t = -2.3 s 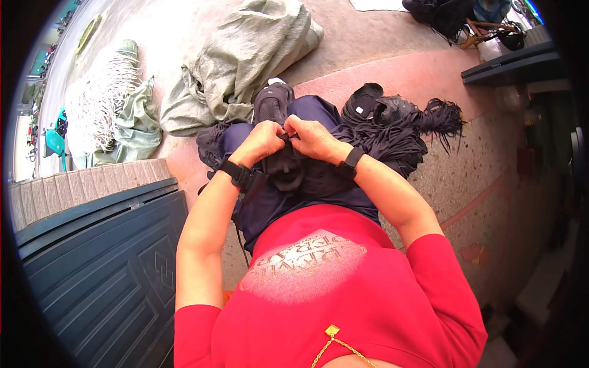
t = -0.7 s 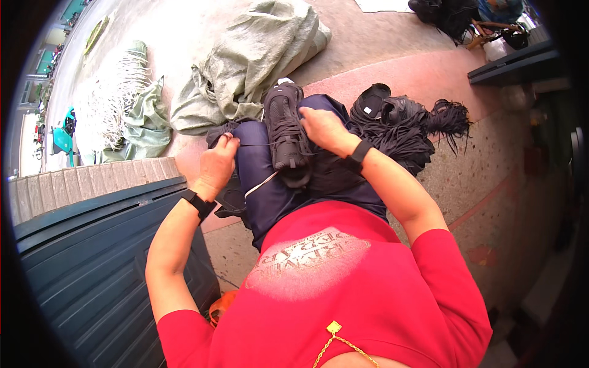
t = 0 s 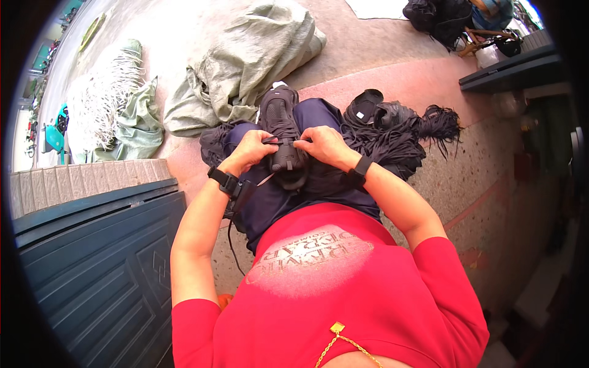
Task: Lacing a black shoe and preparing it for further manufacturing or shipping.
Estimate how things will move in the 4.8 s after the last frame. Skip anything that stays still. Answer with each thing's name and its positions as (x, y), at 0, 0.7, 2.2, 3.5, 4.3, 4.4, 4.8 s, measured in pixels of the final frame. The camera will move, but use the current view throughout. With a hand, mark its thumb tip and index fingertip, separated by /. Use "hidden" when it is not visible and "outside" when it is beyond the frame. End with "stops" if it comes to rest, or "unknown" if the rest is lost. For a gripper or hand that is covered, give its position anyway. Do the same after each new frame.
left hand: (276, 150)/(274, 147) (216, 132)/(211, 139) (267, 148)/(264, 147) (301, 116)/(294, 103) (265, 134)/(271, 122) (261, 146)/(268, 133) (264, 148)/(262, 148)
right hand: (296, 146)/(306, 143) (346, 105)/(355, 112) (303, 141)/(303, 139) (298, 148)/(298, 146) (409, 45)/(396, 41) (315, 104)/(312, 101) (280, 153)/(281, 152)

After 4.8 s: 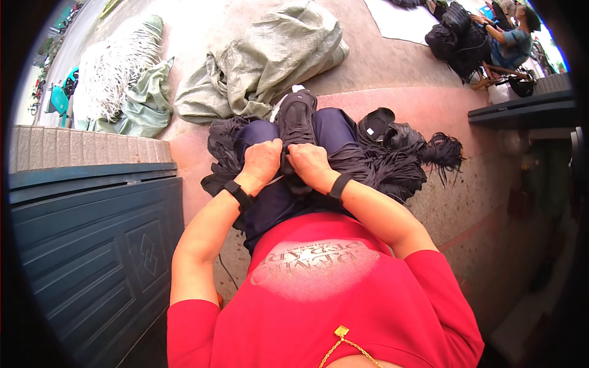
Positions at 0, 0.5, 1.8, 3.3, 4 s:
black shoelace: (293, 140) (291, 138) (305, 143) (299, 142) (298, 142)
left hand: (278, 148)/(276, 149) (277, 147)/(273, 148) (143, 69)/(147, 76) (278, 160)/(276, 159) (286, 160)/(277, 156)
right hand: (293, 156)/(294, 155) (286, 154)/(289, 152) (380, 108)/(372, 105) (319, 153)/(322, 151) (318, 161)/(323, 161)

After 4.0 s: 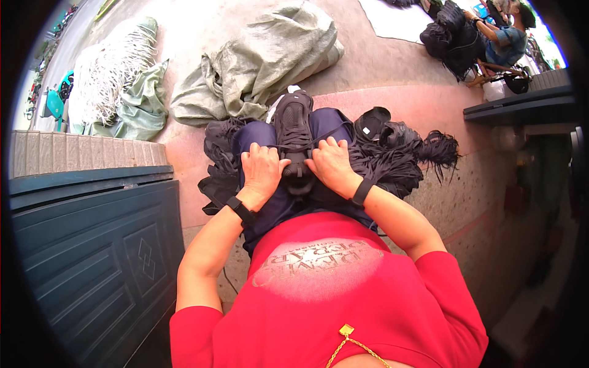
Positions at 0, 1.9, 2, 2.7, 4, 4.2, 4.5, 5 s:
black shoe upper: (294, 140) (296, 143) (295, 144) (294, 135) (319, 139) stops
black shoelace: (294, 141) (301, 144) (298, 145) (291, 137) (334, 101) (301, 141) (296, 146) (292, 148)
left hand: (282, 159)/(274, 155) (273, 145)/(277, 135) (273, 147)/(279, 137) (273, 151)/(269, 152) (320, 161)/(324, 157) (240, 92)/(247, 99) (185, 104)/(192, 110) (269, 164)/(267, 164)
right hand: (314, 160)/(319, 159) (390, 81)/(383, 83) (357, 86)/(353, 89) (282, 158)/(284, 156) (406, 55)/(400, 67) (445, 64)/(440, 69) (346, 139)/(343, 133) (316, 157)/(319, 157)

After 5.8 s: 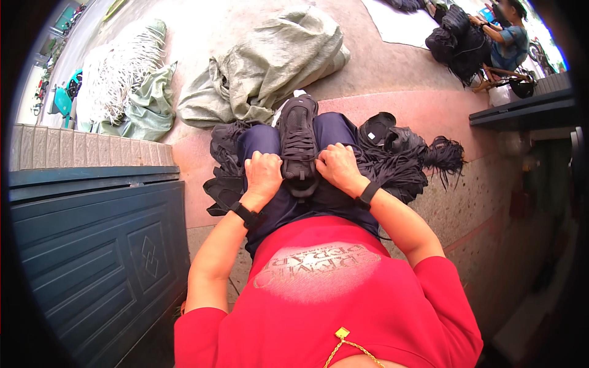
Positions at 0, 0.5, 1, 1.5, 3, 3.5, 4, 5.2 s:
black shoe upper: (224, 191) (224, 191) (224, 191) hidden (200, 127) (255, 128) (260, 127) (300, 164)
black shoe upper: hidden hidden hidden hidden hidden (189, 186) (215, 180) (195, 195)
black shoelace: hidden hidden hidden hidden (390, 116) hidden hidden (474, 135)
left hand: (280, 162)/(276, 163) (282, 165)/(279, 160) (283, 171)/(286, 164) (247, 127)/(245, 122) (176, 136)/(169, 136) (242, 131)/(242, 133) (249, 182)/(250, 190) (284, 215)/(288, 196)
right hand: (319, 162)/(324, 163) (321, 164)/(327, 163) (318, 164)/(319, 162) (329, 136)/(335, 118) (458, 91)/(446, 61) (259, 168)/(268, 165) (274, 165)/(273, 163) (465, 155)/(459, 144)

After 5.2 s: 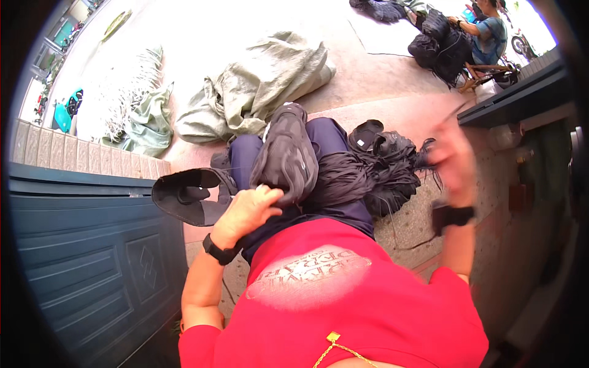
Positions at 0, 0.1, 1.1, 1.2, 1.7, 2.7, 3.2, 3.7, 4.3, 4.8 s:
black shoe upper: (286, 156) (284, 156) (283, 138) (281, 139) (287, 137) (299, 106) (299, 106) (299, 106) (289, 146) (289, 146)
black shoelace: (451, 116) hidden hidden hidden hidden (299, 160) (390, 100) (428, 102) (286, 137) (284, 141)
left hand: (277, 213)/(279, 194) (278, 214)/(280, 196) (292, 190)/(284, 181) (276, 167)/(259, 158) (278, 165)/(267, 157) (291, 163)/(296, 161) (320, 162)/(324, 169) (267, 128)/(267, 126) (281, 147)/(277, 136) (281, 147)/(278, 137)
right hand: (445, 136)/(438, 127) (382, 162)/(374, 158) (293, 159)/(307, 139) (292, 158)/(304, 140) (299, 165)/(305, 145) (307, 158)/(296, 163) (423, 54)/(417, 54) (516, 12)/(507, 6) (295, 138)/(296, 138) (291, 143)/(292, 145)

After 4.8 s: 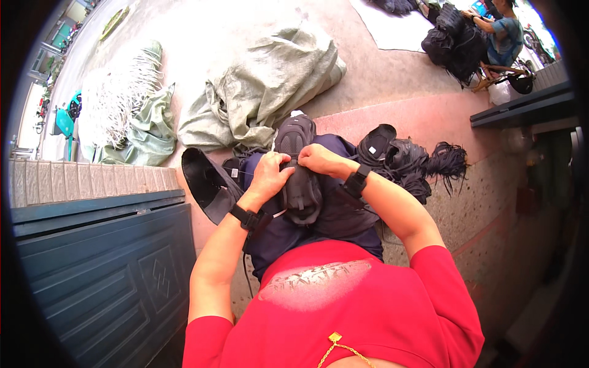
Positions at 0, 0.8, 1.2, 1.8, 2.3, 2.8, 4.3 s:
black shoelace: (294, 161) (293, 159) (294, 156) (293, 157) (305, 156) (436, 251) (299, 156)
left hand: (291, 169)/(287, 158) (281, 161)/(286, 159) (280, 161)/(284, 159) (285, 159)/(281, 154) unknown
right hand: (301, 162)/(302, 164) (299, 163)/(299, 159) (304, 157)/(302, 154) (300, 160)/(299, 152) (520, 141)/(514, 138) unknown

